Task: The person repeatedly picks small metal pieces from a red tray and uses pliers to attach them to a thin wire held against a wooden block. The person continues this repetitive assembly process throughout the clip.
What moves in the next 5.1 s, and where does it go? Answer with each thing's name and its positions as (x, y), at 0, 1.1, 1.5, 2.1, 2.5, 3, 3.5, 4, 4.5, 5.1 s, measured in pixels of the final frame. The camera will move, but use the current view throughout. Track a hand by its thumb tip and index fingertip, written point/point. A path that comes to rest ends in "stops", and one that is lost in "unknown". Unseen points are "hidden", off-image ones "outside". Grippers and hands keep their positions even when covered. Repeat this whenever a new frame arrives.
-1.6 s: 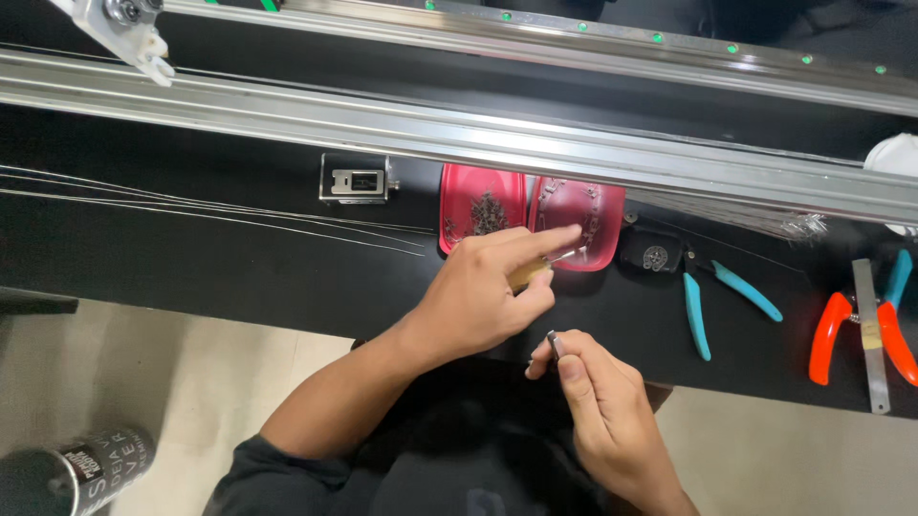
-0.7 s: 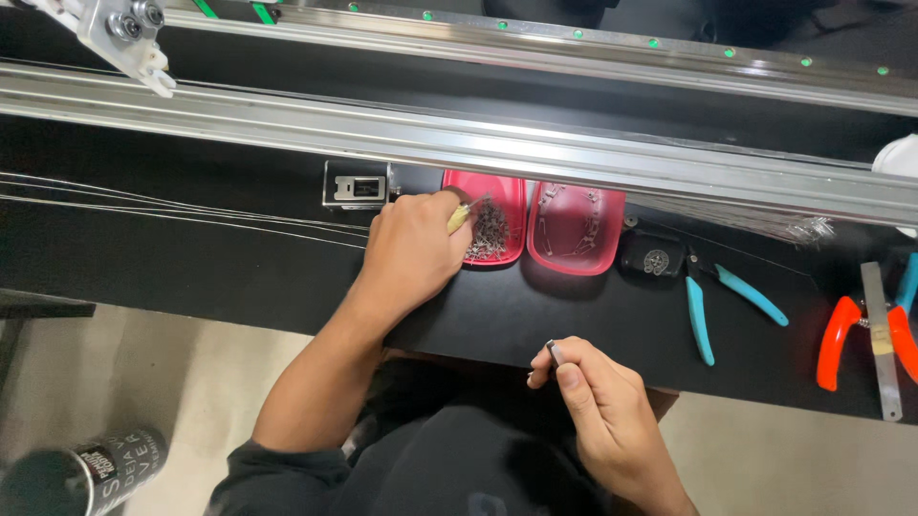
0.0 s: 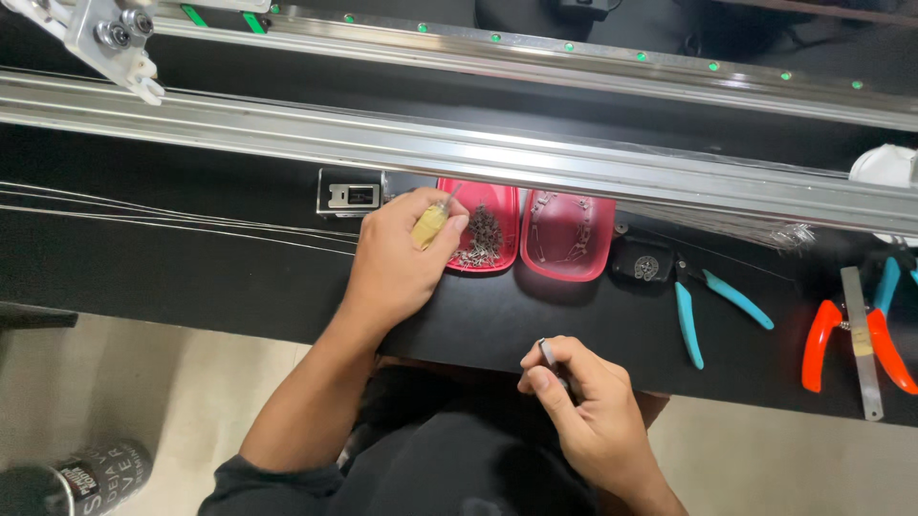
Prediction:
wooden-handled awl: (430, 224) (474, 352) (468, 357) (453, 353) (458, 357) (463, 362) (479, 355) (482, 354) (499, 305) (447, 241)
dark-handled pliers: (552, 360) (587, 339) (575, 341) (520, 350) (528, 349) (511, 355) (522, 349) (529, 350) (563, 349) (550, 359)
small metal piece: hidden (541, 337) (521, 346) (503, 336) (504, 337) (506, 339) (517, 339) (520, 339) hidden hidden
left hand: (459, 219)/(461, 219) (501, 352)/(520, 332) (487, 360)/(506, 336) (473, 353)/(486, 339) (496, 366)/(514, 327) (492, 352)/(501, 338) (507, 350)/(519, 332) (508, 352)/(518, 334) (521, 307)/(541, 287) (456, 245)/(435, 255)
right hand: (537, 370)/(531, 372) (546, 337)/(555, 335) (528, 348)/(540, 338) (521, 360)/(511, 354) (540, 362)/(511, 353) (522, 369)/(503, 344) (532, 362)/(512, 352) (540, 360)/(516, 372) (574, 362)/(544, 363) (555, 373)/(530, 374)

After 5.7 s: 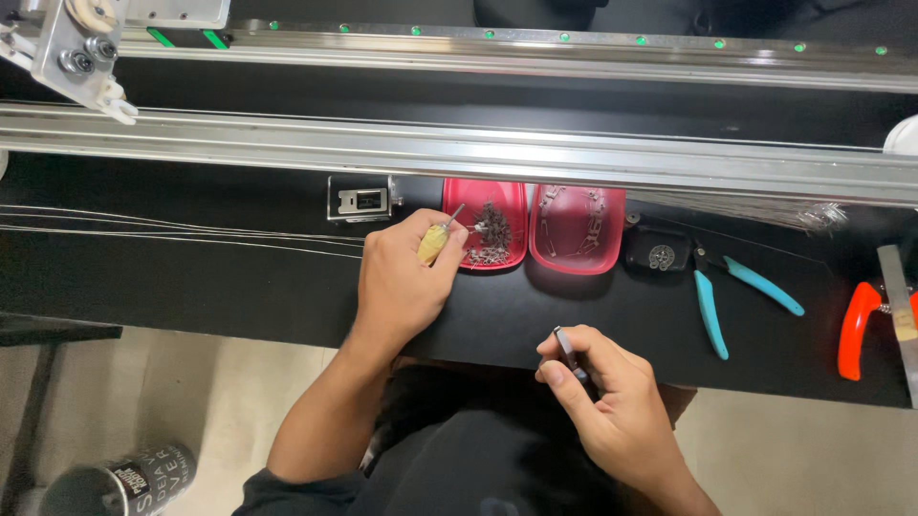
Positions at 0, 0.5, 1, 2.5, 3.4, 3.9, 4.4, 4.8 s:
wooden-handled awl: (433, 242) (454, 244) (501, 351) (496, 348) (502, 350) (498, 354) (496, 354) (492, 345)
dark-handled pliers: (568, 353) (560, 350) (590, 336) (542, 340) (535, 348) (539, 347) (545, 345) (552, 340)
small metal piece: (478, 228) (504, 273) (537, 330) (534, 326) (528, 333) (535, 335) (537, 331) (539, 327)
left hand: (459, 232)/(459, 236) (465, 242)/(461, 240) (512, 334)/(520, 335) (512, 340)/(524, 321) (512, 345)/(523, 325) (521, 348)/(532, 330) (519, 351)/(527, 327) (514, 345)/(529, 326)
right hand: (550, 366)/(546, 359) (537, 365)/(538, 357) (549, 332)/(547, 329) (549, 357)/(531, 332) (543, 366)/(527, 351) (550, 358)/(533, 356) (555, 355)/(531, 357) (562, 352)/(541, 350)

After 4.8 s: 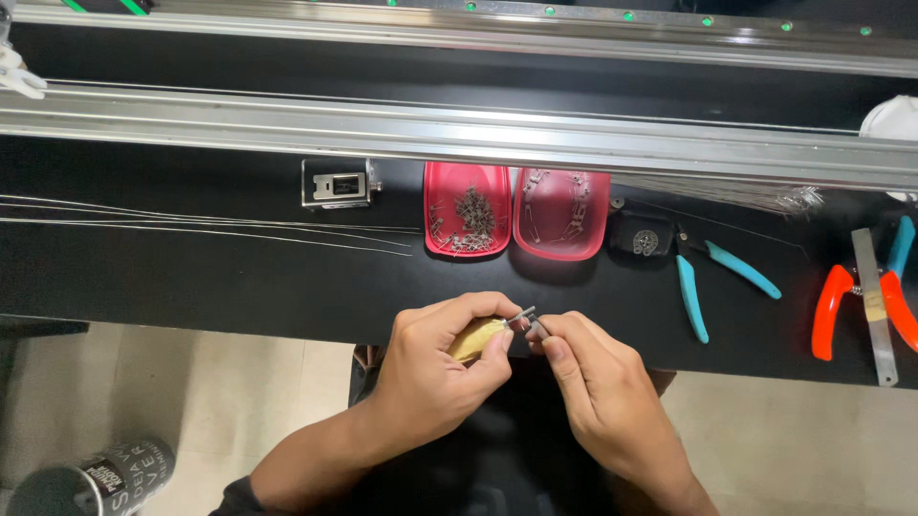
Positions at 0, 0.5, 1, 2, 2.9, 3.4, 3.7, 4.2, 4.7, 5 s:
wooden-handled awl: (479, 337) (483, 338) (500, 304) (539, 331) (556, 332) (528, 259) (427, 245) (438, 241) (459, 245) (452, 245)
dark-handled pliers: (539, 330) (529, 328) (724, 275) hidden hidden (702, 327) (730, 317) (745, 318) (816, 424) (680, 371)
teal-handled wire cutters: (706, 271) (706, 271) (703, 274) (583, 346) (587, 350) (690, 292) (718, 287) stops
left hand: (501, 336)/(516, 316) (506, 334)/(519, 314) (512, 297)/(515, 283) (544, 341)/(543, 317) (559, 342)/(561, 319) (554, 255)/(570, 233) (414, 200)/(430, 182) (459, 246)/(453, 223) (470, 243)/(467, 231) (465, 234)/(470, 228)
right hand: (550, 342)/(528, 340) (539, 339)/(528, 365) (667, 295)/(729, 244) (583, 369)/(564, 320) (596, 370)/(574, 328) (686, 321)/(710, 269) (691, 298)/(758, 266) (682, 300)/(776, 274) (772, 370)/(801, 358) (658, 358)/(636, 333)

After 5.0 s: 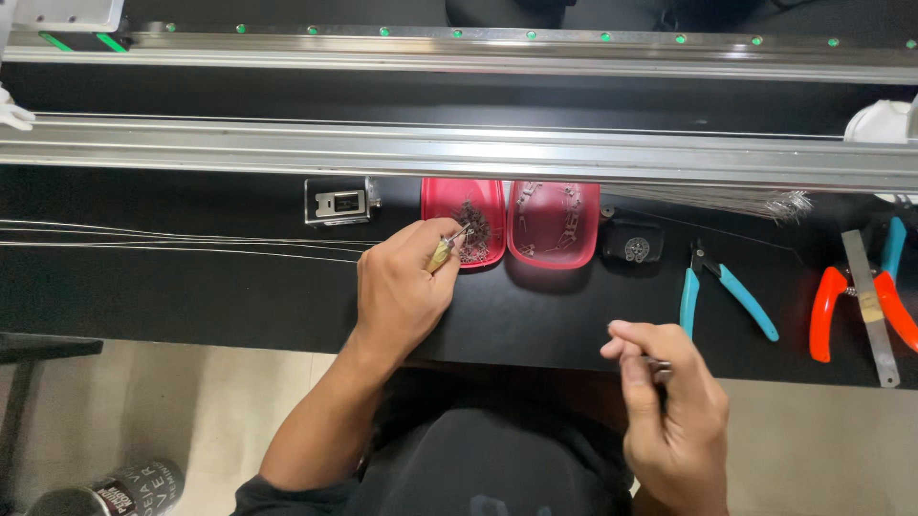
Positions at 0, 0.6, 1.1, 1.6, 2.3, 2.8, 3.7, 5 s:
wooden-handled awl: (440, 254) (468, 336) (488, 356) (471, 341) (473, 349) (467, 362) (478, 353) (484, 314)
dark-handled pliers: (658, 368) (577, 369) (622, 344) (566, 329) (521, 340) (547, 356) (531, 352) (584, 327)
small metal piece: hidden (512, 329) (556, 335) (520, 323) (514, 329) (514, 339) (522, 338) (523, 306)
left hand: (453, 243)/(457, 237) (500, 338)/(501, 333) (523, 355)/(552, 328) (495, 339)/(509, 314) (492, 344)/(502, 325) (491, 354)/(505, 336) (500, 347)/(512, 333) (505, 317)/(517, 304)
right hand: (637, 356)/(616, 333) (526, 338)/(524, 330) (567, 334)/(560, 328) (548, 376)/(541, 305) (528, 353)/(512, 347) (553, 370)/(529, 359) (536, 362)/(529, 365) (592, 333)/(562, 335)

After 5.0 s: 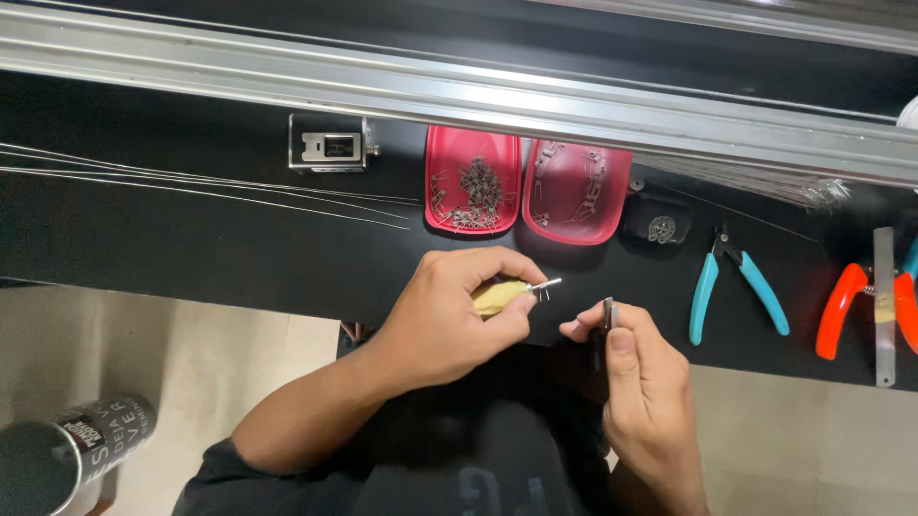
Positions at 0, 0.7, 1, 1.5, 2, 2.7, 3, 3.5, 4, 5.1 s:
wooden-handled awl: (501, 297) (442, 170) (435, 173) (480, 294) (502, 359) (477, 348) (477, 352) (477, 342) (477, 343) (485, 346)
dark-handled pliers: (610, 318) (583, 336) (583, 340) (602, 333) (634, 332) (566, 342) (541, 337) (537, 330) (543, 328) (535, 332)
small metal piece: hidden hidden hidden (542, 310) (582, 330) (531, 332) (534, 326) (532, 322) (528, 313) (530, 327)
left hand: (526, 303)/(540, 288) (439, 184)/(424, 184) (433, 186)/(420, 191) (534, 298)/(528, 306) (542, 365)/(574, 323) (503, 343)/(521, 317) (506, 345)/(520, 322) (505, 341)/(522, 321) (502, 332)/(516, 310) (513, 346)/(527, 327)
right hand: (621, 328)/(582, 323) (594, 348)/(559, 344) (592, 354)/(558, 347) (542, 332)/(554, 325) (589, 331)/(585, 326) (562, 365)/(547, 331) (550, 354)/(530, 334) (546, 348)/(525, 329) (548, 344)/(523, 327) (544, 349)/(529, 366)

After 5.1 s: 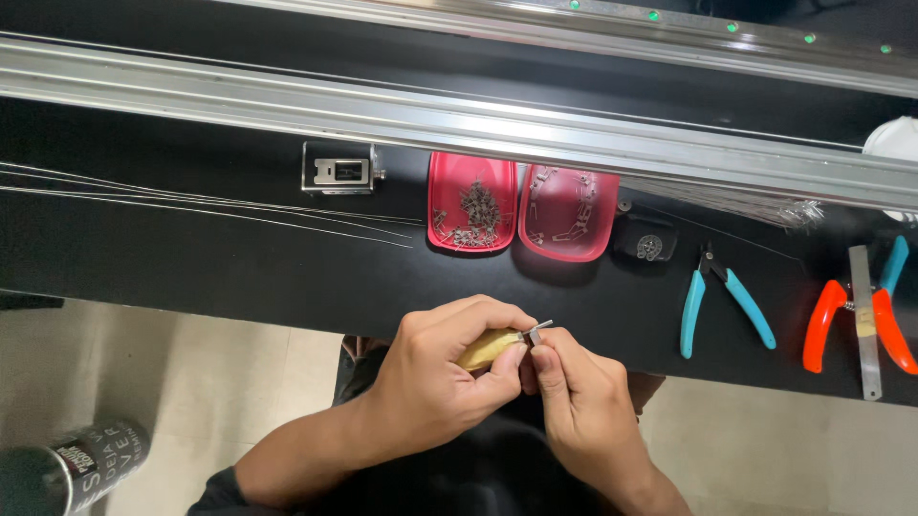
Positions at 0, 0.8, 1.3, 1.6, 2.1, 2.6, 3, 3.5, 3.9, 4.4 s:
wooden-handled awl: (489, 347) (492, 346) (489, 343) (489, 333) (436, 212) (445, 210) (430, 209) (414, 213) (471, 307) (482, 332)
dark-handled pliers: (535, 338) (537, 342) (534, 345) (538, 348) (503, 388) (496, 385) (480, 393) (492, 388) (605, 356) (613, 354)
small metal piece: hidden hidden hidden hidden hidden hidden hidden (467, 214) (533, 328) (541, 347)
left hand: (515, 347)/(528, 329) (517, 348)/(532, 330) (514, 346)/(529, 328) (515, 341)/(532, 332) (441, 219)/(441, 210) (444, 221)/(433, 216) (449, 210)/(444, 203) (457, 215)/(445, 192) (522, 333)/(520, 301) (537, 354)/(532, 325)
right hand: (544, 353)/(530, 371) (550, 351)/(535, 369) (541, 360)/(525, 352) (546, 365)/(529, 360) (493, 410)/(498, 394) (478, 416)/(492, 393) (464, 425)/(477, 400) (470, 415)/(480, 393) (546, 330)/(553, 317) (550, 354)/(563, 346)

